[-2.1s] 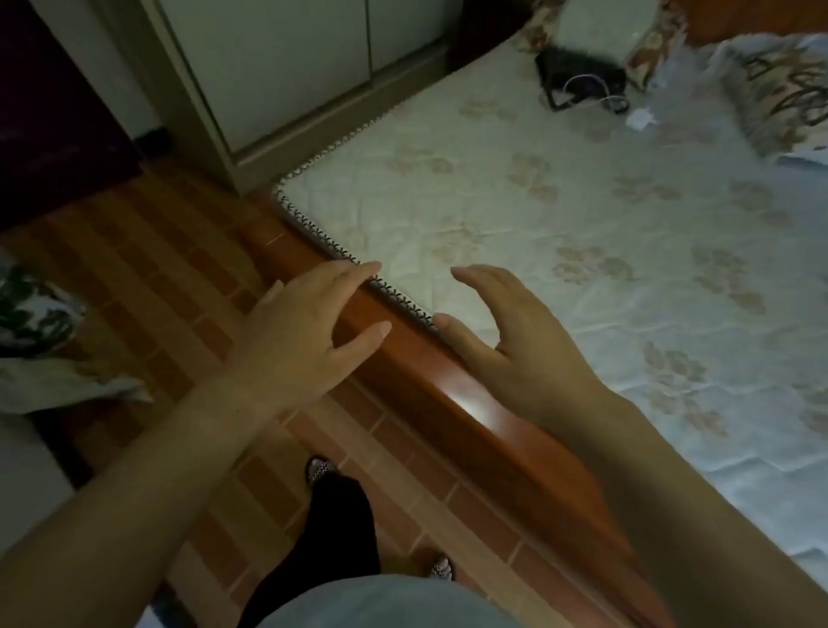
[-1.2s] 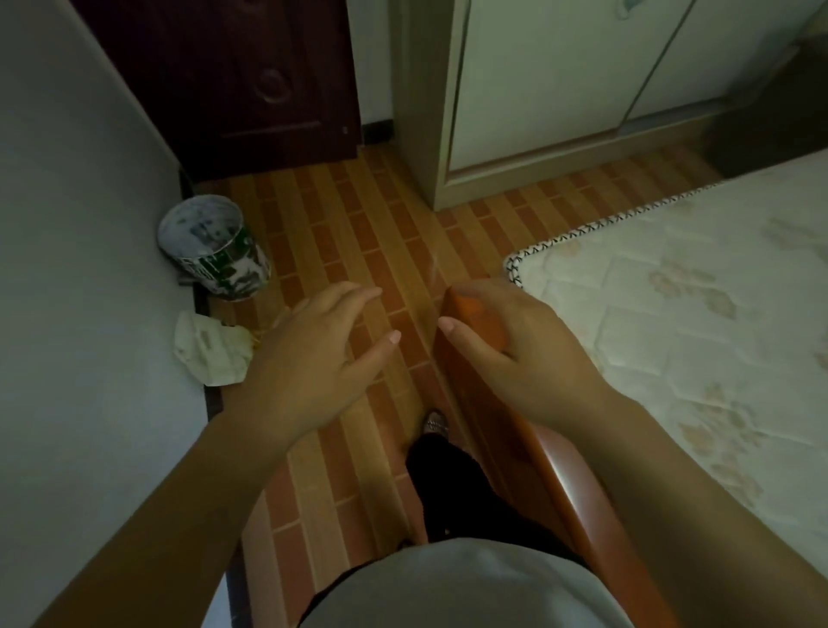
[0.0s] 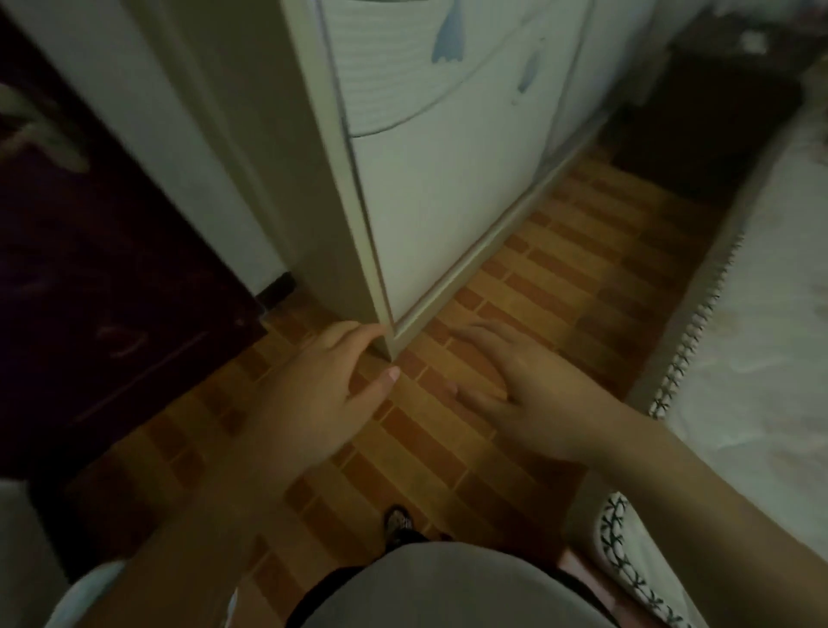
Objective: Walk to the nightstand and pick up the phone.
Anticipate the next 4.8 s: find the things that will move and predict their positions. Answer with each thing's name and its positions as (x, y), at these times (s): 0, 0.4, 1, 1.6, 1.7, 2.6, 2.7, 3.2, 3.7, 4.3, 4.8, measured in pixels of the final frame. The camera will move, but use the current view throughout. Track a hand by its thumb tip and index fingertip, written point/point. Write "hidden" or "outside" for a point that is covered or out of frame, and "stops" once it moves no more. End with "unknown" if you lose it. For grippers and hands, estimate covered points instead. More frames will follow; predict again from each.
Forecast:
phone in pale green case: (753, 43) (753, 43) (753, 43) (753, 43) (753, 43) (753, 43) (753, 43) (753, 43) (753, 43) (755, 45) outside
left hand: (399, 366)/(393, 318) (585, 222)/(593, 197) (728, 15)/(724, 12) outside outside outside outside outside (752, 32)/(759, 29) (747, 18)/(752, 16) outside
right hand: (444, 383)/(440, 319) (603, 242)/(619, 212) (763, 5)/outside outside outside outside outside outside (742, 46)/(765, 42) (746, 44)/(771, 46) outside

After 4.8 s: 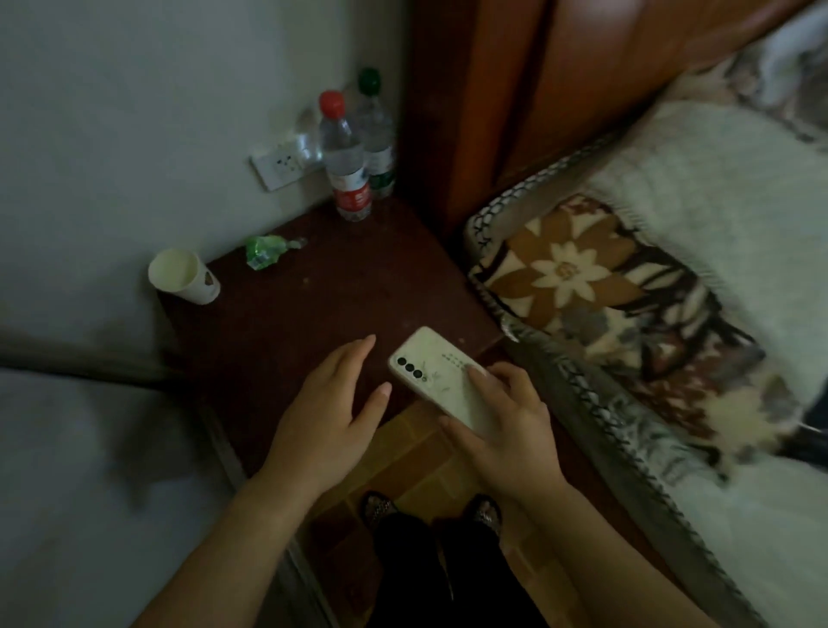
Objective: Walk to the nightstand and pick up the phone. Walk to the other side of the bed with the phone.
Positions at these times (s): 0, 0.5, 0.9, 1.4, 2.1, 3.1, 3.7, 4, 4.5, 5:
phone in pale green case: (452, 382) outside hidden hidden hidden hidden hidden hidden hidden hidden
left hand: (390, 383)/(380, 328) outside unknown
right hand: (443, 418)/(466, 364) outside unknown

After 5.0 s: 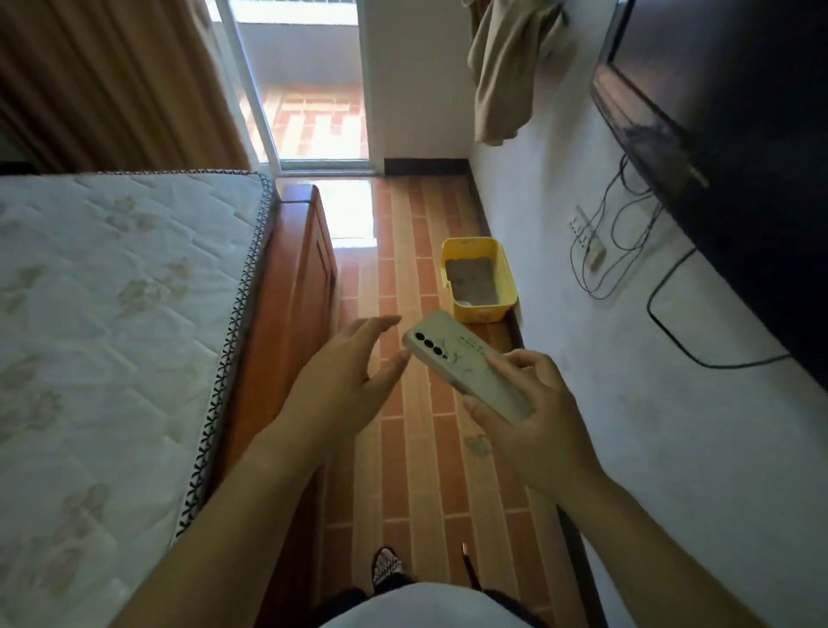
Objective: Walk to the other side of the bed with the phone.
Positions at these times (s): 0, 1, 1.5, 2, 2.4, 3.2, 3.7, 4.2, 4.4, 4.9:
phone in pale green case: (468, 366) (387, 78) (353, 23) outside outside outside outside outside outside outside
left hand: (410, 350)/(404, 310) (355, 78)/(351, 72) (322, 18)/(319, 15) outside outside outside outside outside outside outside
right hand: (467, 398)/(485, 340) (386, 79)/(394, 76) (351, 21)/(360, 21) outside outside outside outside outside outside outside

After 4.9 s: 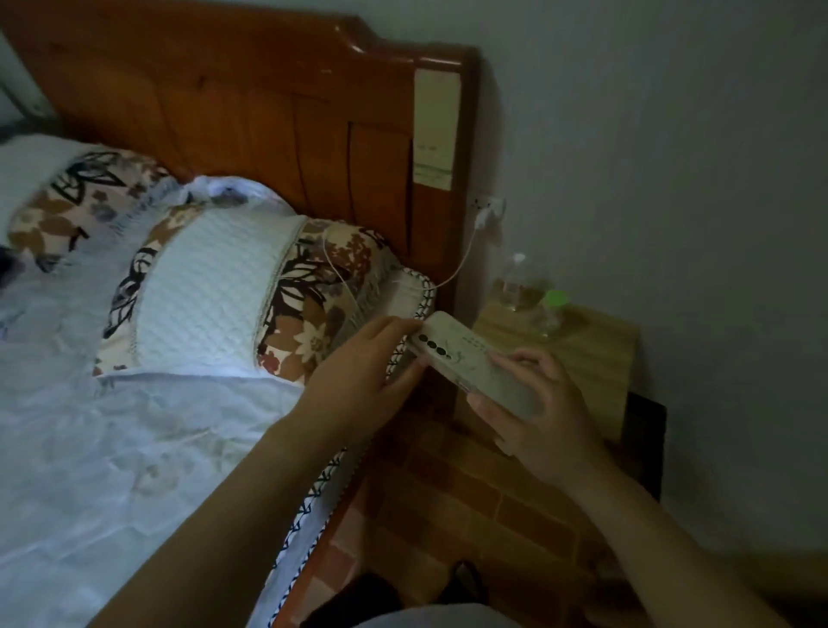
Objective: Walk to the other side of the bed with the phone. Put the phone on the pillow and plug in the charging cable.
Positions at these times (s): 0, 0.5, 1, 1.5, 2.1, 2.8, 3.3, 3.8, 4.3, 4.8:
phone in pale green case: (476, 365) (350, 242) (296, 219) (273, 232) (265, 240) (265, 240) (265, 241) (265, 246) (265, 246) (250, 194)
white charging cable: (352, 298) (352, 298) (352, 298) (352, 298) (352, 298) (390, 345) (403, 348) (418, 346) (421, 348) (393, 304)
left hand: (428, 356)/(425, 316) (311, 236)/(306, 214) (265, 206)/(259, 195) (258, 228)/(246, 221) (260, 251)/(245, 243) (281, 243)/(269, 237) (296, 248)/(276, 234) (297, 255)/(276, 235) (297, 255)/(278, 234) (280, 210)/(255, 190)
right hand: (472, 396)/(485, 352) (348, 250)/(359, 234) (298, 221)/(302, 213) (275, 231)/(272, 227) (288, 234)/(284, 226) (323, 230)/(316, 219) (314, 231)/(311, 231) (317, 238)/(312, 238) (311, 239)/(310, 240) (289, 186)/(284, 183)

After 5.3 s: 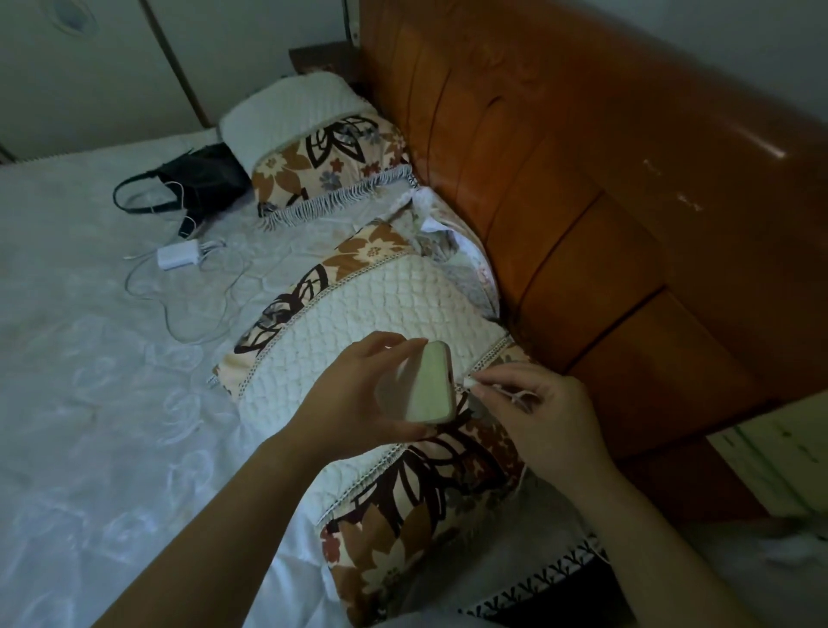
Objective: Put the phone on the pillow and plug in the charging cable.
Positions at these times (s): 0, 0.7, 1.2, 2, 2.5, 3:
phone in pale green case: (404, 383) (401, 423) (437, 431) (428, 433) (411, 433) (419, 390)
white charging cable: (517, 398) (511, 420) (537, 431) (523, 430) (506, 439) (500, 422)
left hand: (437, 434)/(429, 339) (434, 478)/(437, 375) (458, 488)/(472, 382) (458, 490)/(467, 385) (444, 489)/(457, 395) (448, 436)/(457, 363)
right hand: (475, 390)/(471, 375) (470, 423)/(466, 407) (503, 437)/(496, 424) (491, 434)/(488, 425) (478, 439)/(476, 426) (481, 402)/(482, 380)

